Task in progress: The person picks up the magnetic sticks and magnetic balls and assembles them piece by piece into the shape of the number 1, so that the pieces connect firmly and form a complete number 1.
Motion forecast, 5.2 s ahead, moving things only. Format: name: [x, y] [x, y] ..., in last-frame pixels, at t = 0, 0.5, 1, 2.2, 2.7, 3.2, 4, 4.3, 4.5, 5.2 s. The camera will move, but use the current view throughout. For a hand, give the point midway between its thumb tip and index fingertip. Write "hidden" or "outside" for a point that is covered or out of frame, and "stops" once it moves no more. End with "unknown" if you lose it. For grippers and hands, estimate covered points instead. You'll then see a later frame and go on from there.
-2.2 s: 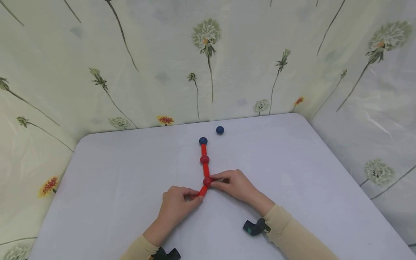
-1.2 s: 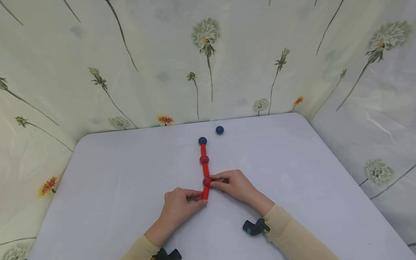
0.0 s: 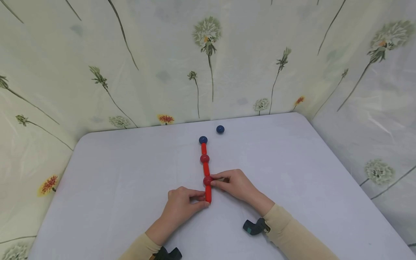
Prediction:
left hand: [216, 196] [217, 195] [218, 195] [213, 191] [208, 178] [211, 177] stops
right hand: [218, 179] [218, 179] [219, 179] [219, 179] [218, 179] [218, 179] [218, 178] [218, 178] [219, 178] [232, 146]

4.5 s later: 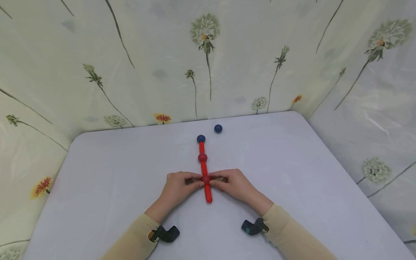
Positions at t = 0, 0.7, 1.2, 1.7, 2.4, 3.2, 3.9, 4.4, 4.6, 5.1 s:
blue magnetic ball: [218, 129] [218, 129] [218, 129] [218, 129] [218, 129] [220, 145] [224, 166] [225, 180] [224, 183] [223, 187]
right hand: [217, 178] [230, 145] [230, 128] [228, 126] [226, 128] [228, 144] [232, 166] [232, 179] [232, 182] [231, 186]

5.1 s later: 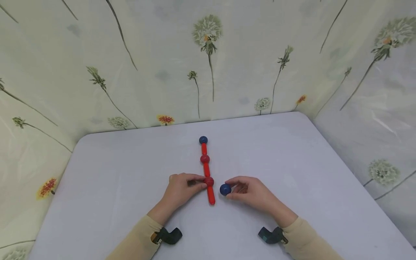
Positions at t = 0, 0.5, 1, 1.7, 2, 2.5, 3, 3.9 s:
blue magnetic ball: [226, 189] [222, 197] [221, 199] [219, 203] [219, 204] [218, 206] stops
right hand: [234, 188] [230, 196] [230, 198] [227, 202] [227, 204] stops

